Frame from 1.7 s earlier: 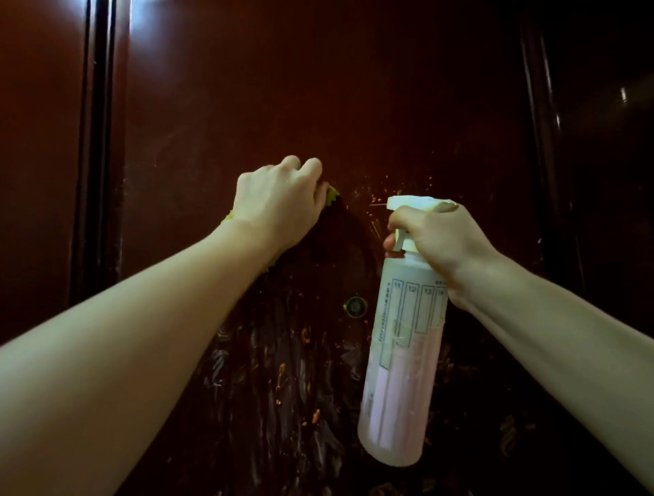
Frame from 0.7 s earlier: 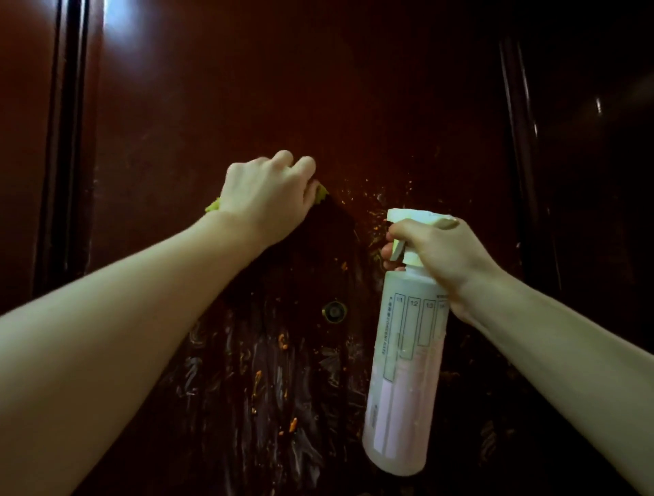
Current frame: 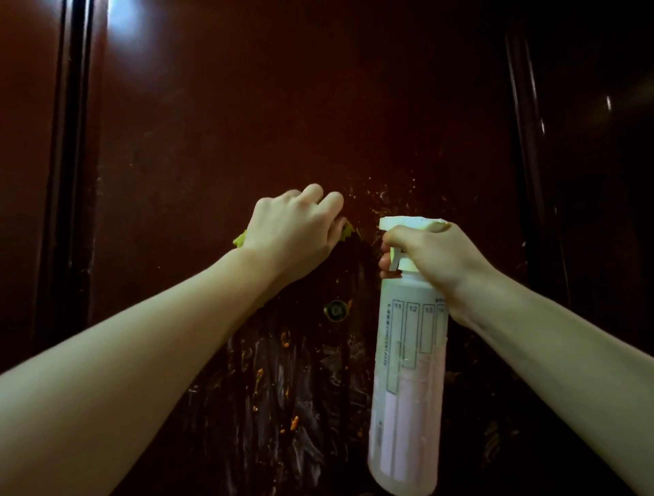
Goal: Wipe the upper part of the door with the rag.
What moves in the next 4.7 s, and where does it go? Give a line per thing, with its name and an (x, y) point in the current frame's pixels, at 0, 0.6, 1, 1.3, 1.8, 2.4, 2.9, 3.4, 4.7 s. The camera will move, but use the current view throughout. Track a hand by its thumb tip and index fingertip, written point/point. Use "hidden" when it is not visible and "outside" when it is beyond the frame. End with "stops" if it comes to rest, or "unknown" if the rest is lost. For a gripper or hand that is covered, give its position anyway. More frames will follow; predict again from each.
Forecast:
translucent spray bottle with pink liquid: (409, 363) (421, 352) (425, 350) (424, 358) (420, 357) (432, 352) (423, 340) (432, 336) (452, 313)
yellow-green rag: (296, 235) (306, 228) (292, 202) (296, 245) (306, 215) (325, 241) (316, 188) (306, 217) (345, 213)
left hand: (339, 211)/(324, 207) (355, 205)/(340, 197) (336, 172)/(316, 169) (340, 223)/(321, 221) (354, 188)/(337, 182) (369, 211)/(352, 213) (351, 148)/(332, 147) (347, 183)/(323, 186) (383, 180)/(360, 187)
right hand: (380, 239)/(377, 241) (398, 235)/(395, 234) (404, 230)/(400, 230) (402, 237)/(401, 239) (404, 241)/(400, 241) (417, 232)/(412, 233) (403, 222)/(404, 222) (411, 211)/(407, 216) (435, 192)/(432, 196)

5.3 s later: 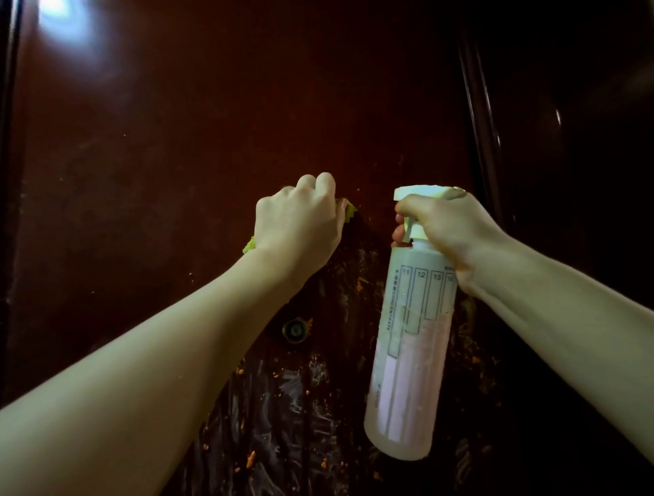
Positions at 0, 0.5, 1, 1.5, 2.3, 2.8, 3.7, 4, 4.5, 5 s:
translucent spray bottle with pink liquid: (413, 329) (449, 341) (459, 332) (469, 335) (490, 358) (381, 431) outside outside outside outside
yellow-green rag: (301, 228) (338, 225) (347, 205) (356, 185) (378, 259) (255, 333) (2, 476) outside outside (45, 434)
left hand: (341, 192)/(319, 196) (386, 193)/(366, 189) (390, 170)/(369, 170) (395, 144)/(375, 144) (428, 234)/(407, 234) (270, 268)/(284, 253) (79, 349)/(35, 408) (37, 372)/(19, 357) (21, 325)/outside (105, 335)/(85, 356)
right hand: (391, 208)/(392, 213) (420, 220)/(415, 226) (439, 216)/(434, 219) (445, 219)/(441, 223) (455, 232)/(448, 230) (333, 283)/(334, 297) (145, 378)/(153, 390) (117, 389)/(135, 410) (133, 386)/(145, 405) (144, 389)/(159, 392)

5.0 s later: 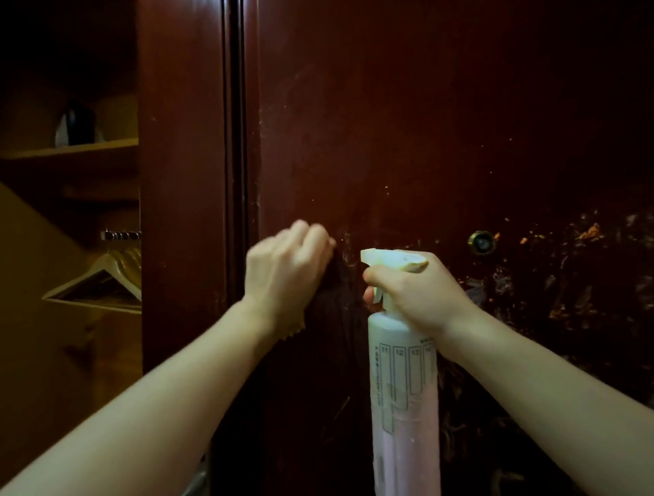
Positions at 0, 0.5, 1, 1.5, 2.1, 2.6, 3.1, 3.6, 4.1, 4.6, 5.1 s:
translucent spray bottle with pink liquid: (403, 387) (408, 396) (411, 411) (410, 409) (407, 388) (424, 376) (430, 397) (450, 385) (455, 377) (474, 395) (484, 410)
yellow-green rag: (293, 297) (279, 306) (279, 310) (280, 310) (285, 273) (295, 257) (301, 287) (324, 229) (335, 222) (351, 242) (355, 282)
left hand: (325, 232)/(310, 248) (307, 243)/(293, 259) (306, 248)/(292, 262) (306, 248)/(293, 261) (303, 201)/(290, 216) (328, 190)/(310, 203) (336, 229)/(319, 241) (354, 156)/(338, 168) (374, 157)/(353, 163) (399, 187)/(379, 193) (403, 230)/(382, 238)
right hand: (365, 272)/(368, 279) (370, 281)/(374, 297) (364, 297)/(361, 301) (366, 299)/(375, 316) (375, 271)/(381, 288) (399, 260)/(401, 278) (394, 278)/(400, 297) (418, 268)/(424, 283) (431, 264)/(435, 275) (439, 278)/(441, 289) (448, 294)/(452, 311)

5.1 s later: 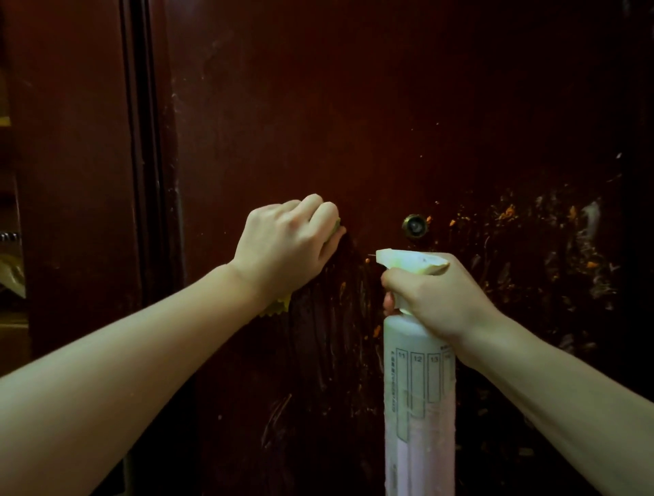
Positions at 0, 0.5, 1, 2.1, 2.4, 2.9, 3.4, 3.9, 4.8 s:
translucent spray bottle with pink liquid: (419, 391) (430, 375) (473, 361) (525, 353) (553, 352) (565, 345) (579, 342) (603, 344) (608, 331)
yellow-green rag: (290, 273) (294, 278) (334, 253) (421, 289) (410, 270) (422, 259) (424, 257) (459, 281) (465, 272)
left hand: (338, 215)/(317, 225) (336, 216)/(317, 228) (372, 184)/(354, 195) (461, 248)/(458, 248) (456, 208)/(431, 224) (460, 189)/(437, 208) (460, 188)/(437, 206) (507, 225)/(483, 235) (509, 207)/(482, 223)
right hand: (383, 278)/(388, 295) (407, 260)/(411, 274) (444, 246)/(442, 256) (497, 243)/(501, 257) (515, 247)/(530, 261) (532, 238)/(531, 250) (543, 236)/(541, 249) (562, 244)/(564, 250) (576, 228)/(576, 241)

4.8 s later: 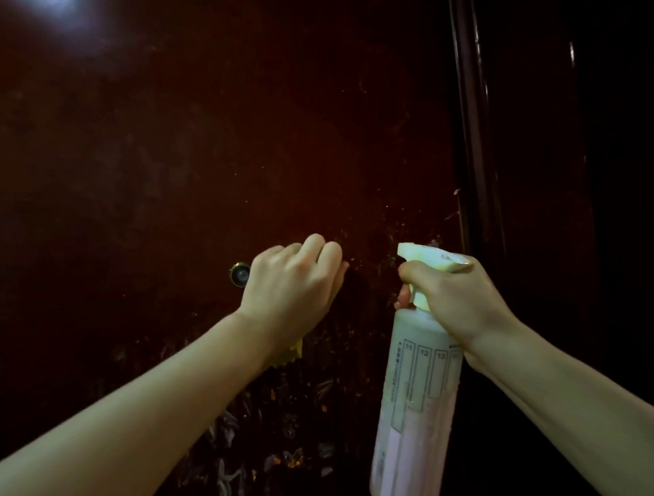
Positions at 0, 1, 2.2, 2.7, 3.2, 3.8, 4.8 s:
translucent spray bottle with pink liquid: (419, 387) (449, 385) (476, 379) (478, 367) (485, 337) (487, 334) (403, 433)
yellow-green rag: (295, 322) (294, 255) (314, 235) (330, 238) (361, 271) (382, 274) (307, 378)
left hand: (339, 251)/(320, 267) (332, 183)/(314, 195) (345, 154)/(328, 166) (367, 159)/(349, 169) (407, 205)/(388, 217) (429, 211)/(411, 218) (341, 295)/(338, 271)
right hand: (398, 273)/(398, 287) (419, 280)/(421, 292) (442, 275)/(442, 283) (446, 261)/(447, 267) (470, 224)/(469, 227) (466, 218)/(460, 224) (352, 311)/(358, 321)

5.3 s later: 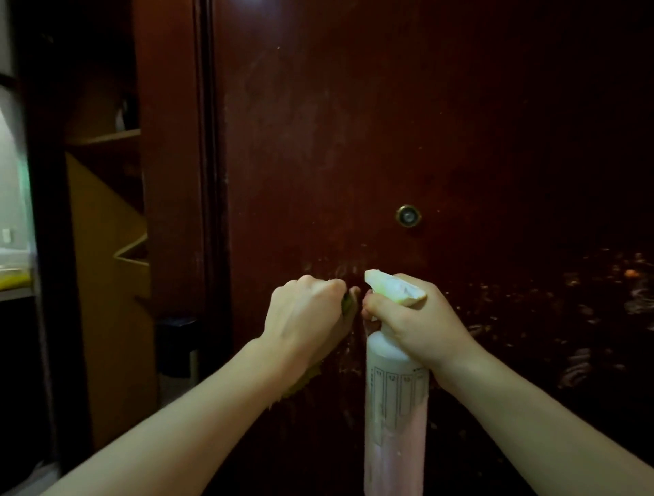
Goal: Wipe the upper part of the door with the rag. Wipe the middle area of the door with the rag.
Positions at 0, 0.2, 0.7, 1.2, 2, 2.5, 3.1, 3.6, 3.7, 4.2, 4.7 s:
translucent spray bottle with pink liquid: (396, 399) (365, 400) (314, 401) (286, 399) (294, 392) (302, 400) (312, 402) (321, 406) (322, 406) (326, 397) (338, 405)
yellow-green rag: (317, 346) (287, 353) (231, 347) (221, 332) (236, 298) (247, 298) (245, 297) (248, 302) (249, 302) (256, 277) (260, 267)
left hand: (356, 280)/(327, 308) (325, 286)/(304, 313) (243, 321)/(250, 282) (209, 296)/(229, 270) (229, 288)/(231, 270) (245, 298)/(254, 295) (273, 306)/(249, 308) (257, 308)/(239, 322) (257, 308)/(242, 320) (270, 285)/(255, 257) (267, 283)/(249, 248)
right hand: (360, 294)/(374, 305) (337, 305)/(345, 311) (290, 310)/(303, 319) (270, 310)/(285, 321) (290, 302)/(293, 309) (295, 307)/(299, 318) (308, 306)/(312, 315) (317, 311)/(320, 321) (317, 310)/(320, 320) (324, 301)/(326, 311) (341, 309)/(340, 322)

